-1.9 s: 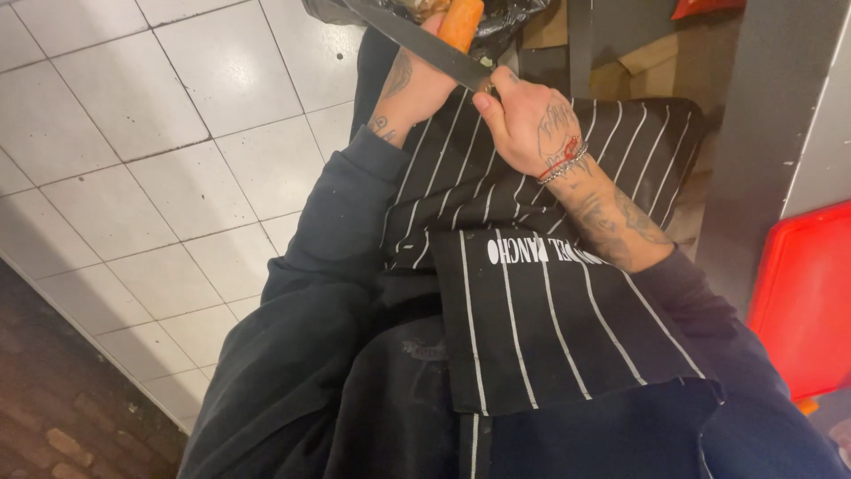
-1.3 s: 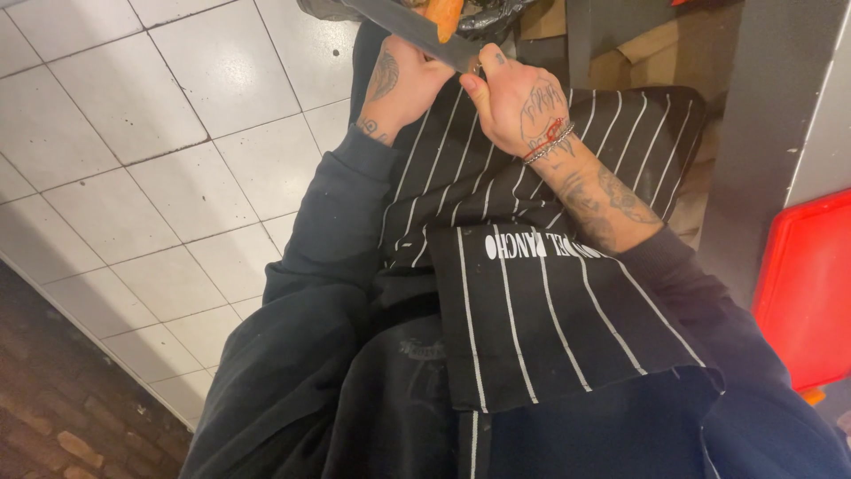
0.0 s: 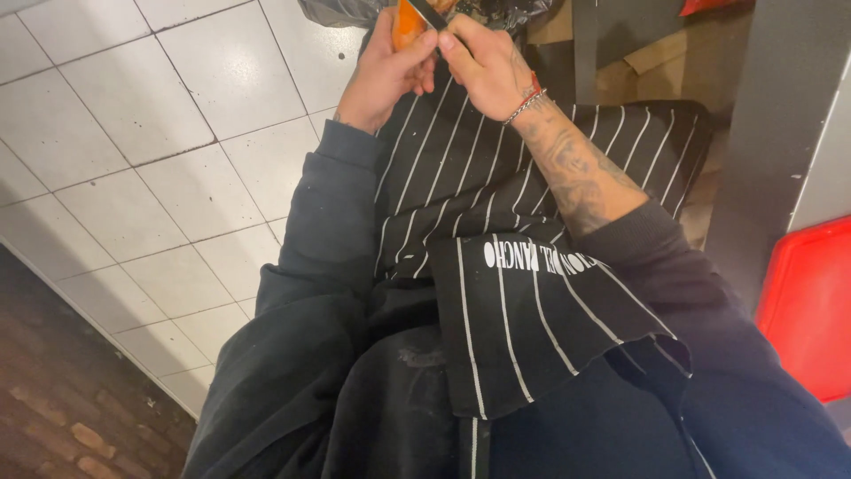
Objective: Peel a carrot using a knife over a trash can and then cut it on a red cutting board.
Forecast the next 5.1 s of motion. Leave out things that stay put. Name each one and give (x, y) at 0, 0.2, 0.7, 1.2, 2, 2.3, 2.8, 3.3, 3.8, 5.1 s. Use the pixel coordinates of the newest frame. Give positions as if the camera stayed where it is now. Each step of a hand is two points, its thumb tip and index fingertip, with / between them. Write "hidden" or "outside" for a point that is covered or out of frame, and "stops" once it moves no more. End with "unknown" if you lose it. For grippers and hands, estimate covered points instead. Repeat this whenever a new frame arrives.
orange carrot piece: (407, 27) (416, 28) (424, 21) (425, 28) (418, 24) (422, 26) (427, 27) (441, 29) (438, 18) (406, 22)
large kitchen knife: (428, 13) (430, 15) (396, 42) (394, 40) (391, 36) (384, 24) (435, 15) (480, 7) (411, 34) hidden
left hand: (430, 38)/(423, 18) (438, 53)/(435, 34) (447, 55)/(433, 30) (443, 59)/(436, 43) (433, 63)/(431, 50) (432, 63)/(426, 62) (439, 61)/(442, 55) (461, 57)/(459, 43) (453, 56)/(450, 40) (421, 40)/(423, 28)
right hand: (447, 35)/(458, 55) (452, 42)/(463, 54) (451, 77)/(474, 69) (467, 12)/(482, 12) (449, 81)/(468, 70) (448, 70)/(473, 58) (487, 4)/(492, 3) outside/(453, 0) (472, 70)/(484, 72) (519, 39)/outside

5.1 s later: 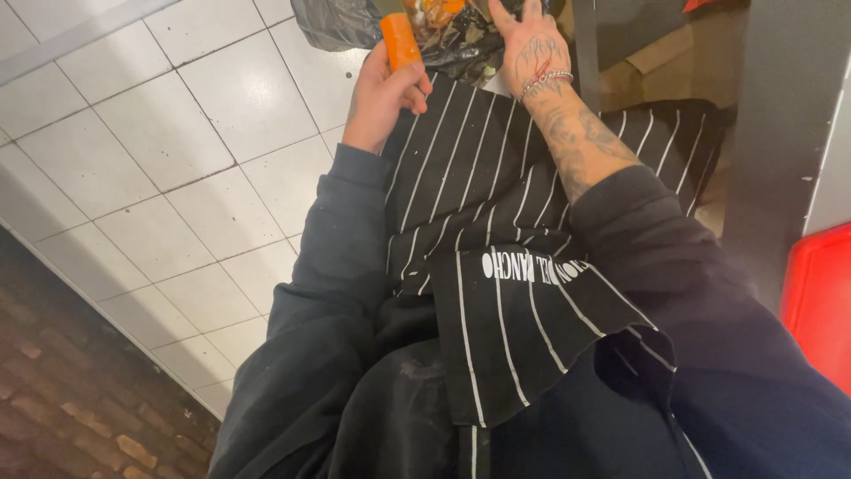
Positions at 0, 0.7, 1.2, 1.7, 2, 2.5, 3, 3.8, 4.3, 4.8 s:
orange carrot piece: (400, 44) (424, 41) (431, 36) (420, 33) (422, 31) (419, 52) (419, 49) (421, 39) (431, 53) (435, 55)
large kitchen knife: hidden (488, 30) (410, 65) outside (396, 55) (467, 5) (442, 0) (382, 30) (480, 2) outside
left hand: (415, 60)/(417, 47) (447, 68)/(438, 43) (454, 77)/(440, 51) (442, 66)/(438, 52) (432, 75)/(436, 69) (436, 81)/(433, 71) (432, 80)/(430, 70) (413, 63)/(421, 76) (422, 70)/(433, 74) (450, 91)/(444, 86)
right hand: (517, 48)/(497, 6) (515, 80)/(517, 82) (475, 107)/(452, 73) (489, 11)/outside (465, 94)/(445, 61) (490, 25)/outside (481, 35)/outside (456, 82)/(435, 42) (457, 13)/(461, 1) (464, 15)/outside

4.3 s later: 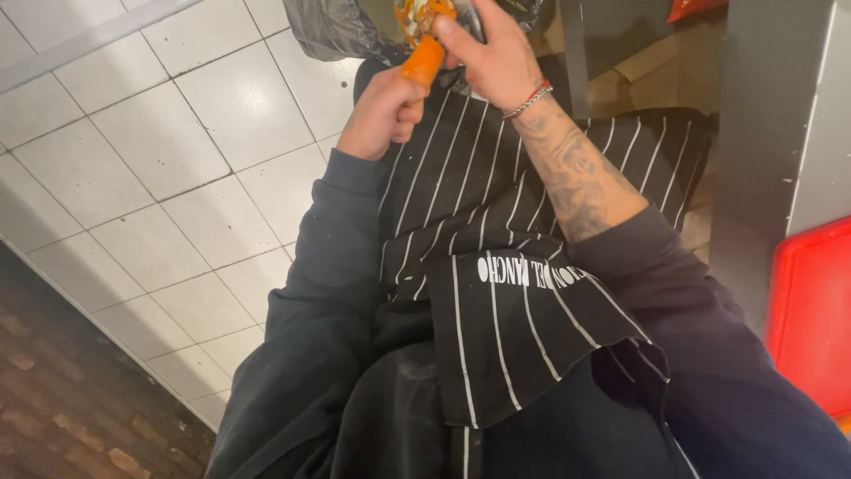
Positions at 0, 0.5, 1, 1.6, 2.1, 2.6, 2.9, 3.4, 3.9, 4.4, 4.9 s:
orange carrot piece: (422, 67) (426, 68) (419, 58) (403, 54) (421, 71) (405, 70) (413, 77) (421, 64) (342, 59) (414, 56) (428, 71)
large kitchen knife: (468, 17) (436, 6) (392, 74) (444, 16) (394, 89) (423, 14) (397, 25) (445, 18) (469, 20) (477, 29) (400, 80)
left hand: (413, 83)/(424, 86) (440, 102)/(435, 98) (433, 98)/(434, 93) (425, 79)/(427, 64) (434, 107)/(439, 88) (427, 96)/(425, 76) (429, 100)/(426, 73) (434, 79)/(419, 57) (344, 37)/(352, 28) (425, 74)/(430, 42) (433, 98)/(444, 95)
right hand: (446, 28)/(449, 17) (452, 30)/outside (458, 111)/(441, 75) (476, 55)/(468, 21) (458, 121)/(438, 88) (465, 54)/(455, 24) (449, 73)/(437, 36) (440, 41)/(437, 11) (486, 33)/(475, 53) (511, 81)/(510, 44) (471, 130)/(449, 95)

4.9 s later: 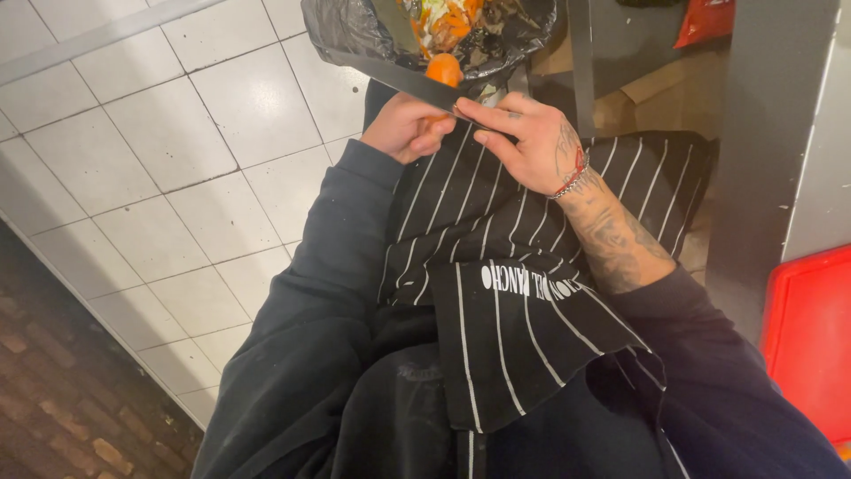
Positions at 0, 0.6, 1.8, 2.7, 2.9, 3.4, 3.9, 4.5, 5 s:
orange carrot piece: (441, 77) (437, 72) (427, 71) (435, 102) (422, 88) (432, 98) (429, 93) (429, 92) (416, 91)
large kitchen knife: (415, 84) (411, 75) (401, 67) (436, 36) (426, 47) (444, 24) (402, 85) (403, 91) (433, 40)
left hand: (445, 104)/(456, 102) (444, 111)/(452, 100) (445, 88)/(435, 66) (444, 119)/(448, 94) (438, 109)/(438, 81) (443, 118)/(448, 93) (437, 107)/(442, 99) (436, 110)/(442, 84) (437, 109)/(435, 89)
right hand: (481, 136)/(462, 102) (478, 126)/(459, 92) (467, 122)/(449, 90) (482, 101)/(470, 69) (488, 103)/(474, 71) (485, 93)/(471, 61) (471, 131)/(451, 102) (469, 135)/(450, 104) (486, 94)/(473, 63)

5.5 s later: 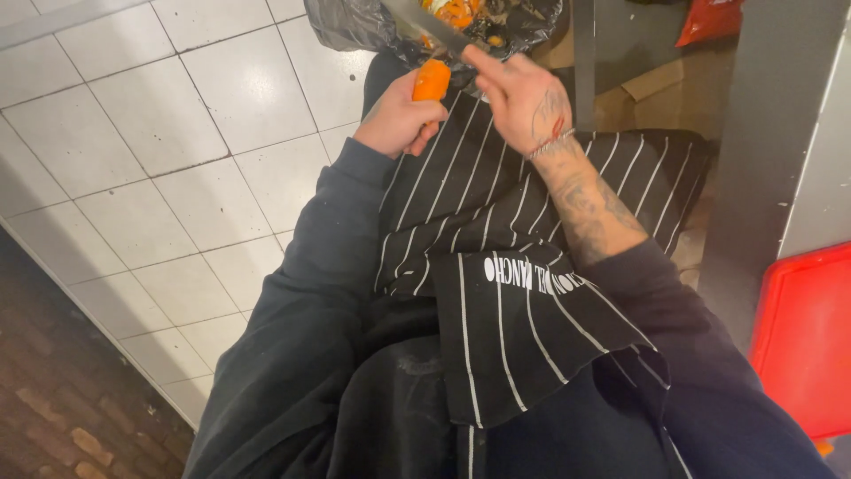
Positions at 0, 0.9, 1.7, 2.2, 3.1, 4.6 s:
orange carrot piece: (429, 84) (429, 82) (437, 69) (432, 68) (431, 60) (426, 83)
large kitchen knife: (431, 27) (423, 18) (402, 80) (400, 64) (451, 21) (420, 59)
left hand: (442, 107)/(443, 93) (433, 102)/(439, 66) (448, 107)/(441, 40) (442, 110)/(436, 48) (440, 83)/(430, 41) (442, 94)/(439, 65)
right hand: (477, 94)/(463, 61) (471, 85)/(457, 52) (473, 134)/(454, 102) (468, 115)/(450, 80) (496, 76)/(486, 43) (484, 110)/(470, 77)

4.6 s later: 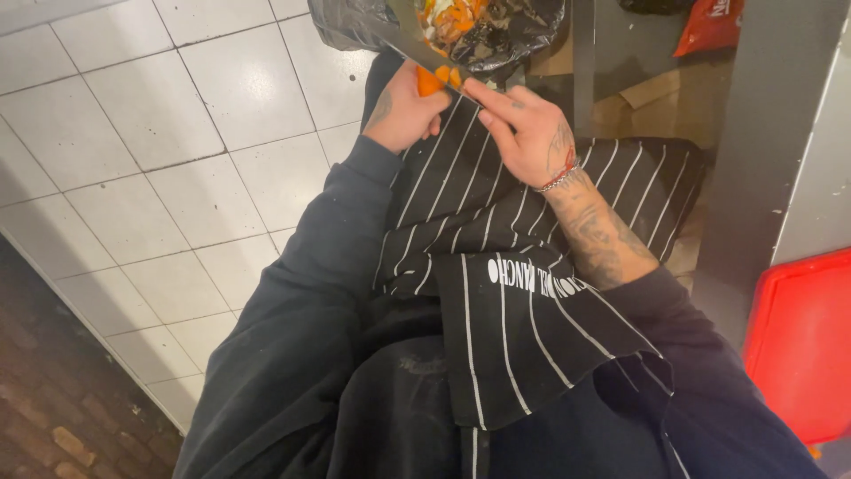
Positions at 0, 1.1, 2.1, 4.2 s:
orange carrot piece: (429, 80) (416, 55) (841, 305) outside
large kitchen knife: (425, 55) hidden (850, 389) hidden
left hand: (445, 91)/(442, 63) (438, 75)/(423, 40) (835, 318)/outside (569, 73)/outside
right hand: (488, 108)/(475, 75) (493, 46)/(485, 6) (774, 411)/(820, 409) (819, 414)/outside

